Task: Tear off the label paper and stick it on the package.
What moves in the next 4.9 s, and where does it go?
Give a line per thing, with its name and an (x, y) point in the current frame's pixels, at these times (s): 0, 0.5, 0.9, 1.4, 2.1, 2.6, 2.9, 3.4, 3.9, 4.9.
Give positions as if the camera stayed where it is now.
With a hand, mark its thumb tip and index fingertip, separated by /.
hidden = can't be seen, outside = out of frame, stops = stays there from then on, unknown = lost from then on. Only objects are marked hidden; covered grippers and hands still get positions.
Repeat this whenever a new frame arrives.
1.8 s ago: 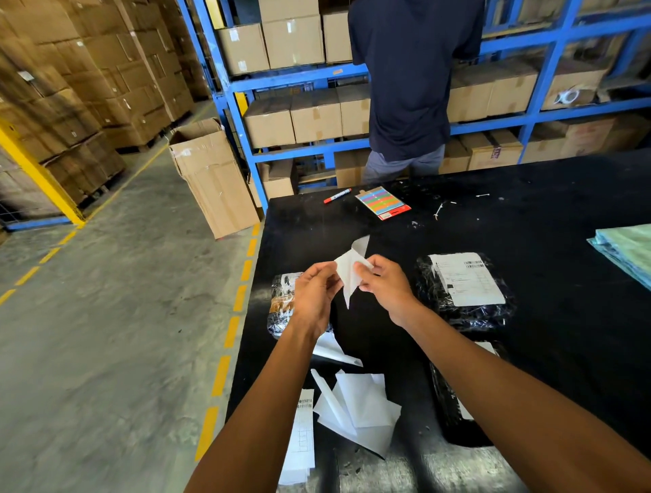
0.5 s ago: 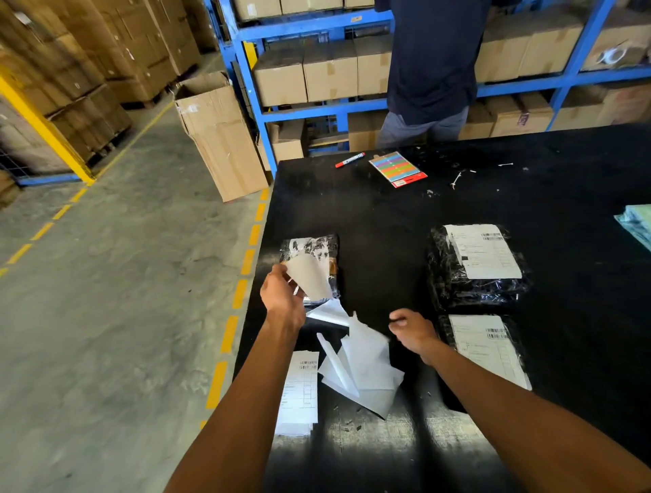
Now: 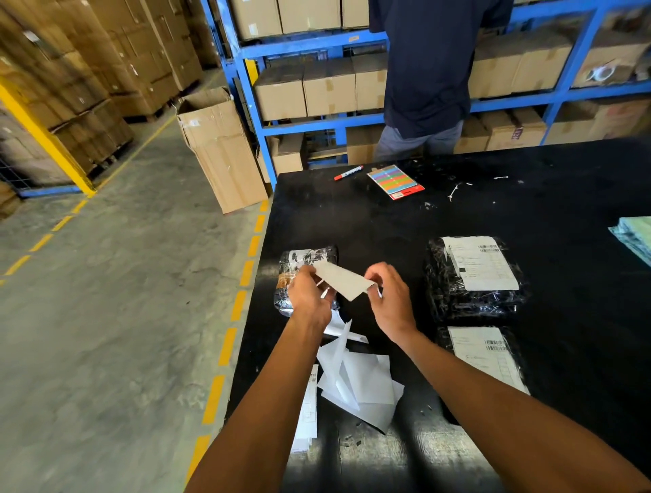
white shipping label: (343, 280) (341, 276) (316, 260) (307, 267) (307, 270) (310, 274) (311, 276) (305, 271) (314, 270) (417, 339)
black plastic-wrapped package with brown patch: (305, 278) (305, 278) (305, 278) (305, 278) (305, 278) (305, 278) (305, 278) (305, 278) (313, 275) (410, 342)
left hand: (317, 270)/(322, 268) (321, 271)/(319, 265) (298, 260)/(294, 254) (288, 266)/(285, 261) (291, 271)/(280, 254) (299, 254)/(300, 244) (295, 253)/(294, 245) (309, 286)/(299, 260) (300, 274)/(285, 257) (333, 321)/(327, 292)
right hand: (369, 286)/(367, 280) (354, 274)/(354, 272) (334, 263)/(333, 254) (322, 270)/(326, 259) (321, 276)/(326, 255) (318, 257)/(325, 242) (317, 253)/(326, 241) (316, 280)/(328, 260) (334, 262)/(339, 284) (446, 322)/(439, 349)

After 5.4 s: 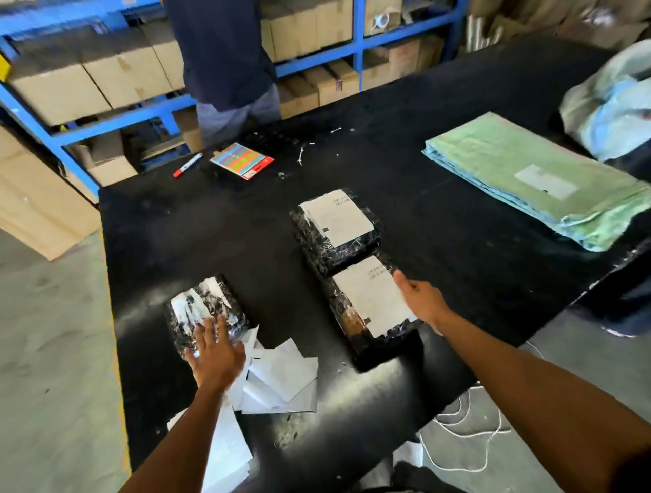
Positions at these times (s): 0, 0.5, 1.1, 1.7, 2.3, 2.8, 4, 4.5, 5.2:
white shipping label: (219, 444) (219, 444) (225, 430) (249, 356) (227, 298) (214, 299) (225, 269) (246, 245) (244, 246)
left hand: (238, 338)/(218, 314) (219, 370)/(207, 350) (196, 438)/(179, 414) (188, 384)/(204, 382) (204, 274)/(209, 278) (203, 258)/(209, 268) (210, 239)/(204, 248) (199, 249)/(203, 251) (205, 255)/(212, 256)
right hand: (397, 271)/(395, 298) (316, 289)/(309, 281) (217, 422)/(229, 419) (247, 344)/(243, 344) (243, 282)/(243, 277) (232, 268)/(228, 276) (216, 254)/(209, 263) (222, 256)/(218, 263) (207, 241)/(208, 249)

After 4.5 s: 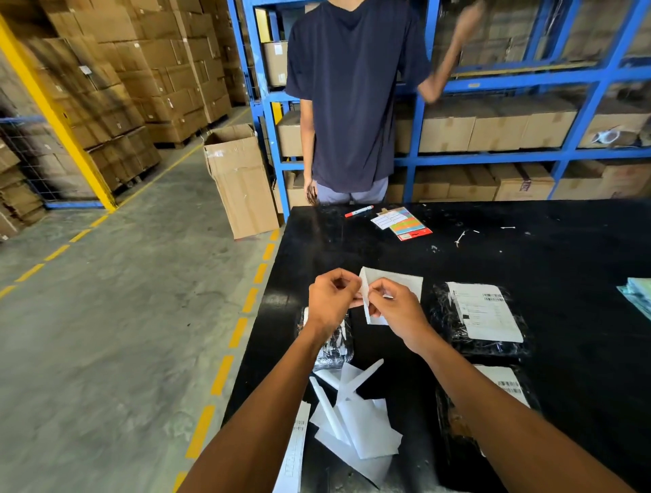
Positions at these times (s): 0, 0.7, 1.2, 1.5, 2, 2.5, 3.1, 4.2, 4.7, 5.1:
white shipping label: (390, 295) (388, 295) (348, 289) (324, 315) (302, 322) (345, 315) (342, 311) (324, 326) stops
translucent label backing sheet: hidden hidden (366, 294) (369, 328) (383, 406) (386, 433) stops
left hand: (357, 281)/(359, 284) (359, 288)/(364, 291) (322, 298)/(321, 297) (296, 309)/(297, 311) (273, 315)/(272, 319) (320, 315)/(323, 314) (327, 315)/(328, 318) (308, 335)/(307, 334) (311, 343)/(304, 325) (319, 339)/(325, 325)
right hand: (370, 294)/(365, 298) (367, 278)/(365, 285) (377, 310)/(378, 312) (393, 332)/(399, 336) (407, 388)/(393, 389) (359, 342)/(362, 327) (358, 315)/(358, 313) (337, 336)/(340, 328) (336, 338)/(351, 311) (338, 339)/(328, 329)

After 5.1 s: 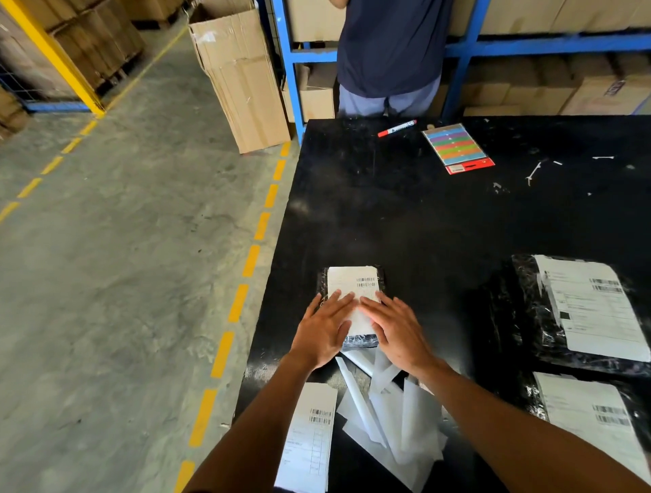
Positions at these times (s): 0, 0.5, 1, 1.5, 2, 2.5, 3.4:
white shipping label: (353, 301) (357, 300) (352, 304) (355, 311) (368, 305) (464, 340) (611, 440)
black plastic-wrapped package: (352, 307) (352, 307) (352, 313) (354, 315) (367, 305) (455, 336) (579, 423)
left hand: (350, 319)/(356, 298) (341, 272)/(342, 260) (341, 281)/(321, 261) (366, 352)/(331, 289) (376, 347)/(333, 306) (388, 403)/(372, 362) (385, 411)/(377, 371)
right hand: (373, 318)/(360, 302) (355, 277)/(349, 260) (367, 287)/(385, 270) (381, 297)/(392, 303) (381, 291)/(402, 297) (497, 327)/(492, 333) outside

